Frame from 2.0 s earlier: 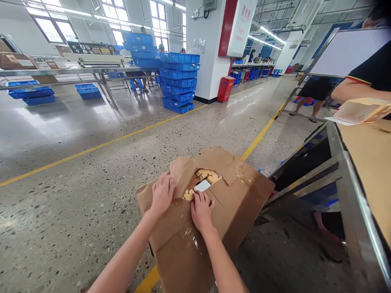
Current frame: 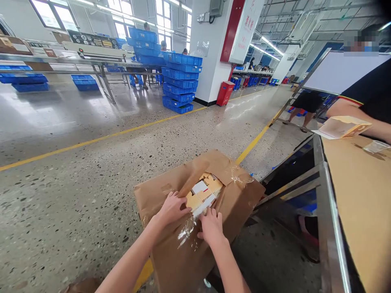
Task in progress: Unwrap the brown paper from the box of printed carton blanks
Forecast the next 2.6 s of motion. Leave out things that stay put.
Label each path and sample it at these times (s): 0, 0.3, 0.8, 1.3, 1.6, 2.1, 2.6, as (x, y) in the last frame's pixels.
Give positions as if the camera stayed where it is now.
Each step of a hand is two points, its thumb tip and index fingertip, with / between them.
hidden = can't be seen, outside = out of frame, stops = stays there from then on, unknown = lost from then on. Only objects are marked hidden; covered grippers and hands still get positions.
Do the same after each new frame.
left hand: (190, 209)/(184, 209) (186, 199)/(181, 205) (217, 271)/(212, 235) (215, 276)/(210, 232) (212, 265)/(209, 241) (216, 257)/(215, 246) (225, 258)/(224, 260)
right hand: (201, 236)/(201, 220) (207, 245)/(206, 240) (218, 229)/(226, 230) (217, 227)/(239, 225) (231, 223)/(230, 225) (249, 208)/(251, 210) (260, 201)/(263, 206)

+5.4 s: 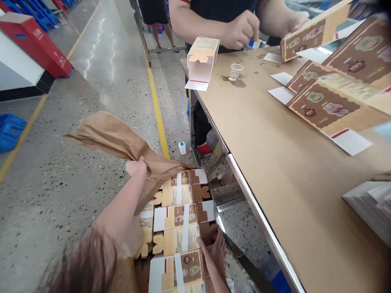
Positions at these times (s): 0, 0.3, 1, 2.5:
brown paper wrapping of carton blanks: (137, 175) (135, 184) (136, 212) (136, 216)
left hand: (143, 156)/(137, 161) (155, 205)/(135, 193) (133, 255)/(127, 240) (129, 267)/(119, 252)
right hand: (200, 236)/(217, 226) (199, 235)/(216, 223) (151, 244)/(149, 229) unknown

